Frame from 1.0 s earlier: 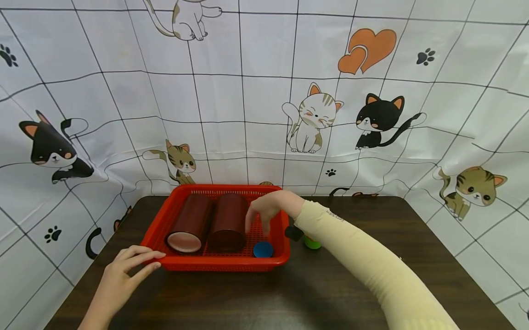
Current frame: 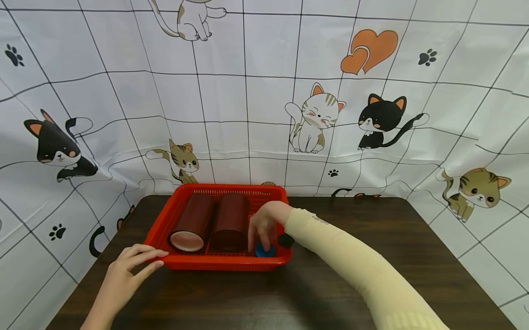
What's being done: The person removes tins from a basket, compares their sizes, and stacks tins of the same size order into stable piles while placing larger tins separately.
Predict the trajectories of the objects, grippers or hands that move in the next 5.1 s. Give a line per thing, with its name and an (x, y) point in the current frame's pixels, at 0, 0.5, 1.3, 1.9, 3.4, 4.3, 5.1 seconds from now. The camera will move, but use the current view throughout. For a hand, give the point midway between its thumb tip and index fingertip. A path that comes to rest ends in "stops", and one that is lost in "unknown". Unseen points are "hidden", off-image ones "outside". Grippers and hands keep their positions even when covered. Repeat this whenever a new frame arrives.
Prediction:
small dark tin with blue lid: (264, 250) (263, 249) (262, 247) (260, 239) (261, 227) (263, 217) (288, 210)
right hand: (255, 250) (255, 249) (253, 246) (254, 240) (256, 227) (256, 217) (281, 208)

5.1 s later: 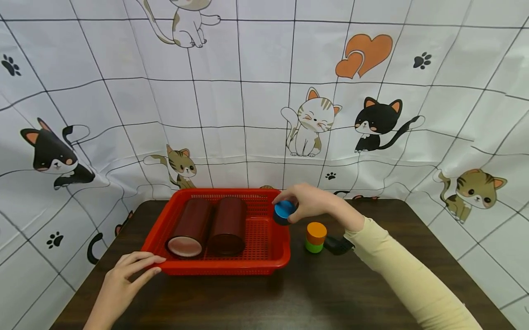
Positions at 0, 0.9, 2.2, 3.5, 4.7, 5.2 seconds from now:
small dark tin with blue lid: (284, 213) (312, 217) (317, 222) stops
right hand: (278, 211) (306, 216) (312, 221) (313, 222) (310, 220) (290, 203)

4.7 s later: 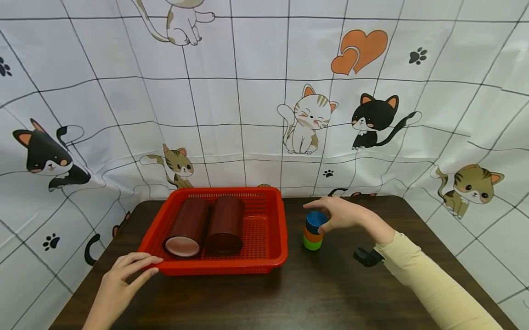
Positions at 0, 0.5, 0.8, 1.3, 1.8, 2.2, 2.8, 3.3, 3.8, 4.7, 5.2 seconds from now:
large maroon tin: (226, 225) (226, 225) (226, 225) (226, 225) (226, 225) (226, 225) (223, 230) (227, 229) (230, 229) (235, 228) (237, 225)
right hand: (307, 218) (287, 201) (259, 200) (226, 213) (216, 232) (217, 240) (219, 246) (222, 244) (224, 246) (221, 245) (222, 229)

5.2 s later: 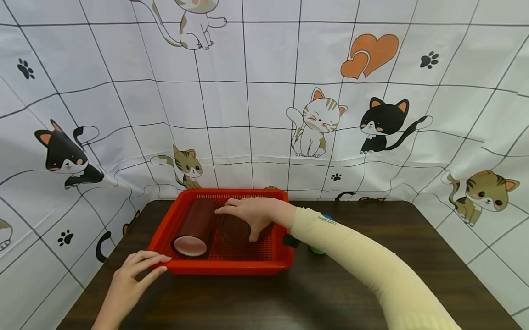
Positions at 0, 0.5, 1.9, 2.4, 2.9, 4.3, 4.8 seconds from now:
large maroon tin: (245, 224) (251, 221) (270, 208) (294, 209) (329, 199) (368, 207) (369, 216)
right hand: (230, 227) (239, 220) (263, 192) (289, 197) (325, 185) (365, 196) (363, 206)

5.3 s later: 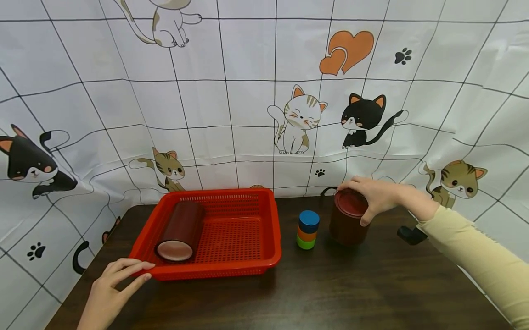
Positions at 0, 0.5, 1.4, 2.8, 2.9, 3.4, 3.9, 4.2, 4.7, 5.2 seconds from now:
right hand: (345, 207) (341, 211) (344, 214) (344, 214) (344, 214) (344, 214) (344, 214) (340, 210) (322, 194) (274, 193)

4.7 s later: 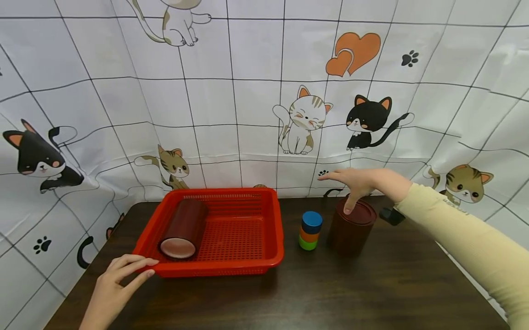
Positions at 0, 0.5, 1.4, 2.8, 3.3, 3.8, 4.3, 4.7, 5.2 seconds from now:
right hand: (326, 195) (278, 193) (200, 214) (179, 245) (179, 245) (179, 246) (178, 245) (179, 246) (180, 240)

